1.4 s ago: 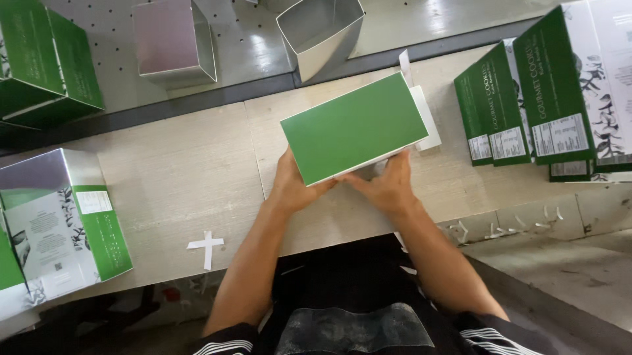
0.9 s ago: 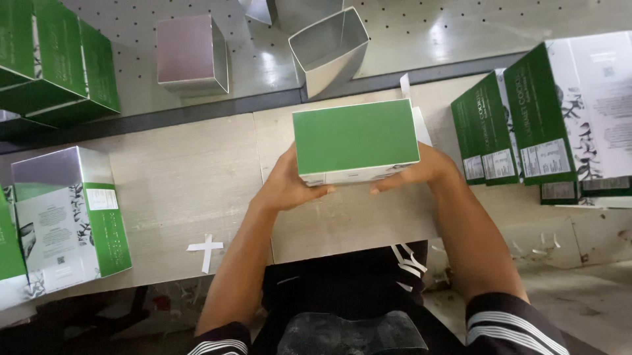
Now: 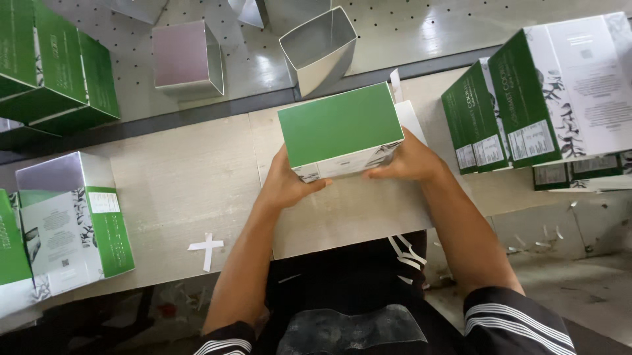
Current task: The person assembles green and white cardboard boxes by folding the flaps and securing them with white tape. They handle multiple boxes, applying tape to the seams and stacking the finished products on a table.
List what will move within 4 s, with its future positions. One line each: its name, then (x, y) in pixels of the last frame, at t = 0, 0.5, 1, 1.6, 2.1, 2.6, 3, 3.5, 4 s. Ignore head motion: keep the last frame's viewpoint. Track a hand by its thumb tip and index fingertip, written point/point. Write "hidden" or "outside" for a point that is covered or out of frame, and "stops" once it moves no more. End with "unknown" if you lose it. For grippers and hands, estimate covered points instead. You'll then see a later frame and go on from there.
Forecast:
green and white cookie box with silver end: (342, 133) (350, 127) (33, 108) (154, 171) (182, 154) (189, 149) (158, 152) (58, 221) (12, 234)
left hand: (328, 189)/(314, 144) (338, 184)/(304, 128) (25, 174)/(71, 54) (155, 191)/(192, 148) (164, 198)/(200, 167) (155, 190)/(199, 160) (148, 192)/(157, 161) (46, 249)/(21, 241) (111, 240)/(65, 205)
right hand: (367, 182)/(359, 140) (371, 180)/(381, 128) (355, 288)/(334, 223) (283, 249)/(259, 213) (237, 247)/(260, 241) (258, 243)/(266, 234) (269, 250)/(265, 238) (281, 273)/(267, 236) (319, 254)/(309, 226)

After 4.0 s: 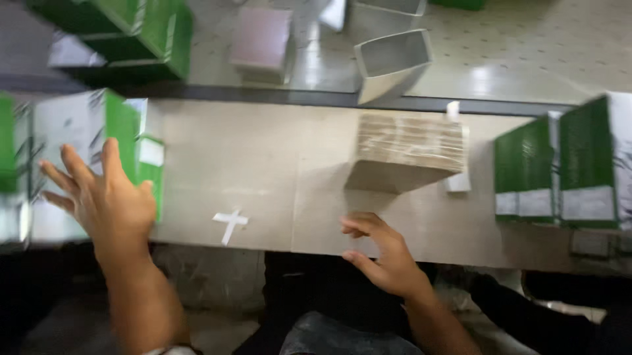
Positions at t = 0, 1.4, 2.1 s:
green and white cookie box with open end: (599, 161) (402, 201) (399, 194)
left hand: (155, 193)/(126, 150) (371, 238)/(369, 165) (289, 80)/(226, 49)
right hand: (346, 257)/(343, 227) (456, 222)/(438, 221) (459, 218)/(458, 192)

